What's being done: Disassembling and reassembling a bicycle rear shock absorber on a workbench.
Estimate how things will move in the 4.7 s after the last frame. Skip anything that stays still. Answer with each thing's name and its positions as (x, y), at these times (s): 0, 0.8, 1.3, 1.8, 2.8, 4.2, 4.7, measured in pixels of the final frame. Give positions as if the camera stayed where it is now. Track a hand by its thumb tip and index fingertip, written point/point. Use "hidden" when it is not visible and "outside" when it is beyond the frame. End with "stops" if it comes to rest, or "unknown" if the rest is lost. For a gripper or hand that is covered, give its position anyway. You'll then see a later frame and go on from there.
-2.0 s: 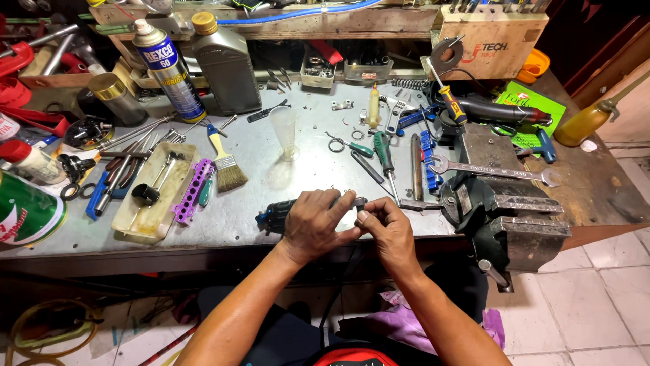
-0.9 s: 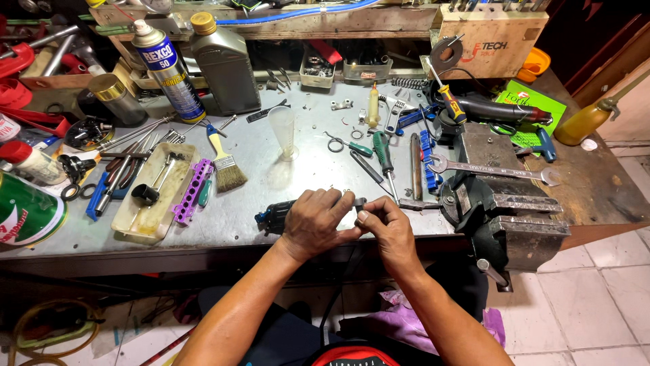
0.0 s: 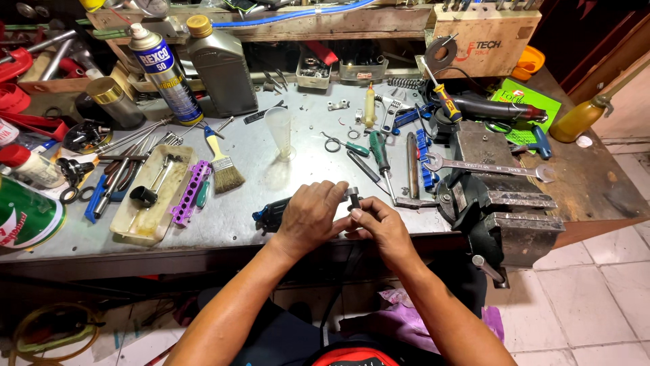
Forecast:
black and silver rear shock absorber: (303, 207) (299, 208) (298, 213) (309, 240) (311, 257) (313, 289) (298, 289)
dark steel mounting pin: (354, 201) (365, 203) (360, 203) (349, 209) (345, 218) (333, 240) (317, 238)
left hand: (362, 221)/(346, 182) (342, 200)/(340, 178) (341, 200)/(341, 178) (335, 221)/(335, 193) (334, 236)/(331, 206) (333, 238)/(332, 244) (309, 237)/(309, 242)
right hand: (355, 209)/(352, 209) (362, 208)/(360, 201) (357, 207)/(356, 201) (347, 212)/(347, 206) (340, 222)/(342, 216) (329, 250)/(329, 238) (354, 198)/(350, 185)

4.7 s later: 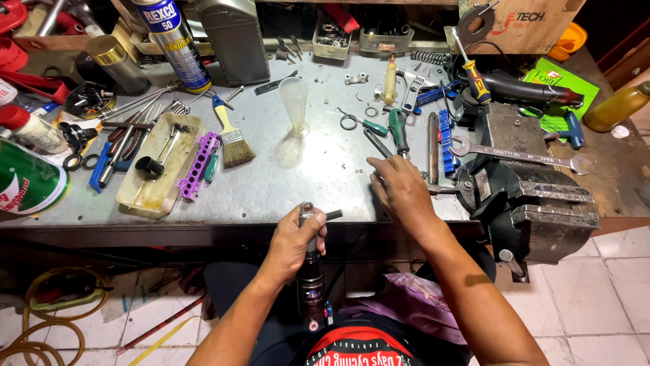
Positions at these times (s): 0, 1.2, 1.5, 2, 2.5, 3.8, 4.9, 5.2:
black and silver rear shock absorber: (310, 266) (343, 300) (330, 300) (319, 278) (312, 243) (332, 285) (342, 310) (343, 311)
dark steel mounting pin: (331, 216) (389, 240) (390, 254) (383, 253) (380, 163) (358, 261) (371, 302) (372, 304)
left hand: (324, 214)/(323, 220) (357, 250)/(367, 250) (355, 257)/(359, 257) (336, 255)/(342, 240) (322, 237)/(323, 215) (346, 262)/(350, 262) (363, 296)/(361, 302) (364, 295)/(360, 306)
right hand: (372, 176)/(369, 163) (387, 248)/(379, 241) (390, 261)/(391, 243) (386, 261)/(383, 247) (381, 168)/(380, 173) (373, 273)/(366, 259) (373, 317)/(366, 286) (375, 317)/(367, 289)

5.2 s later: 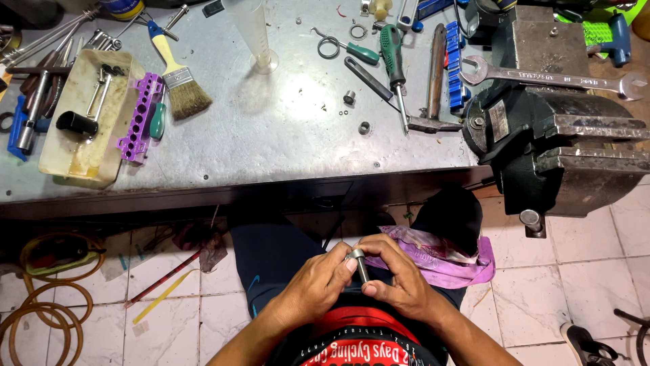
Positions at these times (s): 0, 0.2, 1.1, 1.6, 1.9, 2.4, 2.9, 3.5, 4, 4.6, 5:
black and silver rear shock absorber: (330, 280) (330, 280) (331, 283) (335, 283) (333, 285) (331, 278) (330, 277) (341, 269) (348, 275) stops
dark steel mounting pin: (363, 270) (363, 272) (361, 276) (357, 275) (355, 278) (354, 276) (352, 268) (375, 246) (383, 254) stops
left hand: (354, 261)/(350, 271) (356, 263)/(347, 274) (356, 265)/(355, 278) (355, 287)/(357, 273) (366, 309)/(358, 275) (351, 293)/(352, 276) (348, 277)/(345, 271) (370, 262)/(362, 242) (379, 262)/(366, 257) (380, 266)/(365, 257) (373, 261)/(361, 258)
right hand: (366, 287)/(358, 252) (365, 289)/(357, 254) (359, 295)/(359, 265) (355, 298)/(356, 267) (353, 298)/(353, 269) (353, 291)/(353, 269) (354, 281)/(345, 257) (380, 229)/(361, 234) (403, 213)/(373, 243) (402, 213)/(378, 249) (400, 209)/(373, 243)

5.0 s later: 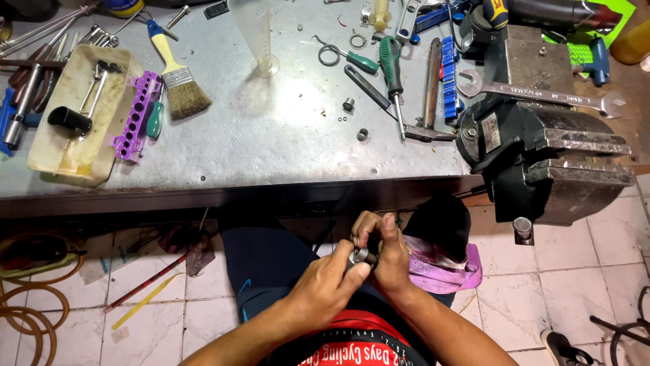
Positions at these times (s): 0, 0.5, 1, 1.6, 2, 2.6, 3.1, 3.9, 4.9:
black and silver rear shock absorber: (342, 277) (319, 271) (318, 279) (330, 277) (333, 276) (382, 238) (441, 222) (423, 216) (420, 214)
dark steel mounting pin: (372, 259) (358, 235) (351, 246) (355, 244) (352, 246) (370, 210) (388, 175) (373, 171) (379, 169)
left hand: (366, 266)/(354, 262) (355, 257)/(353, 222) (343, 268)/(347, 225) (356, 268)/(351, 228) (357, 268)/(350, 231) (380, 245)/(363, 201) (389, 260)/(397, 243) (367, 263)/(376, 250) (370, 263)/(378, 249)
right hand: (394, 215)/(366, 248) (353, 244)/(351, 236) (346, 259)/(347, 254) (357, 248)/(356, 257) (357, 247)/(356, 259) (374, 269)/(386, 227) (436, 251)/(440, 196) (422, 229)/(418, 182) (418, 227)/(411, 182)

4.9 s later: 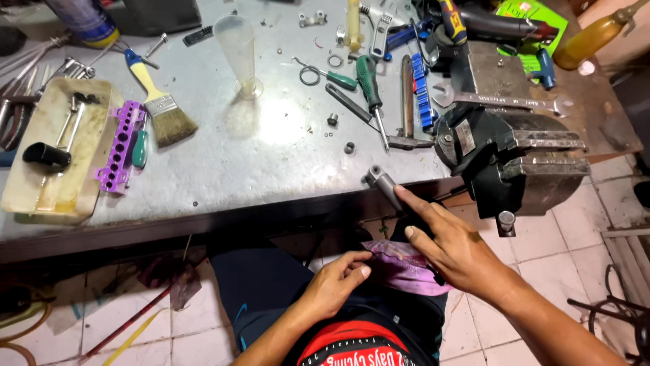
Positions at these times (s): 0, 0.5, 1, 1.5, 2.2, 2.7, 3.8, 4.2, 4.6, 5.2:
black and silver rear shock absorber: (411, 219) (400, 224) (341, 272) (332, 301) (326, 285) (321, 277) (448, 159) (452, 158) (449, 155) (444, 155)
dark steel mounting pin: (369, 180) (360, 185) (340, 217) (361, 268) (364, 254) (357, 245) hidden hidden hidden hidden
steel bench vise handle: (506, 221) (506, 221) (506, 221) (506, 221) (506, 221) (506, 221) (482, 230) (461, 230) (471, 227) (487, 224)
left hand: (366, 271)/(372, 257) (365, 262)/(371, 249) (320, 231)/(347, 233) (350, 275)/(358, 285) (349, 267)/(351, 267) (343, 262)/(345, 261) (507, 162)/(489, 148) (512, 164)/(501, 136) (511, 161)/(499, 136) (506, 161)/(487, 140)
right hand: (411, 231)/(400, 190) (399, 236)/(390, 195) (351, 284)/(356, 251) (362, 274)/(360, 268) (376, 251)/(366, 256) (364, 252)/(358, 251) (467, 238)/(462, 228) (457, 239)/(461, 222) (511, 235)/(520, 197) (509, 235)/(512, 215)

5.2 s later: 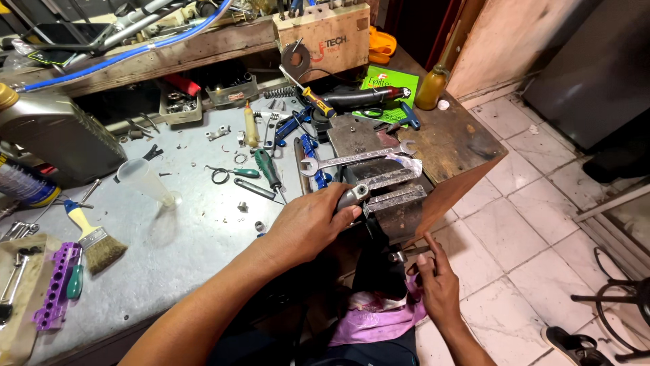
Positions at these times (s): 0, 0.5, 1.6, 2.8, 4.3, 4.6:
black and silver rear shock absorber: (313, 217) (320, 220) (277, 241) (281, 309) (268, 351) (265, 356)
dark steel mounting pin: hidden hidden (372, 229) (304, 268) (288, 300) (293, 310)
steel bench vise handle: (411, 253) (397, 262) stops
left hand: (356, 208)/(346, 193) (358, 206)/(340, 204) (320, 219)/(305, 218) (295, 265)/(294, 259) (272, 306)/(288, 317) (276, 310)/(289, 329)
right hand: (419, 260)/(422, 240) (300, 249)/(300, 236) (358, 243)/(354, 229) (314, 281)/(317, 251) (283, 307)/(283, 299) (294, 300)/(291, 304)

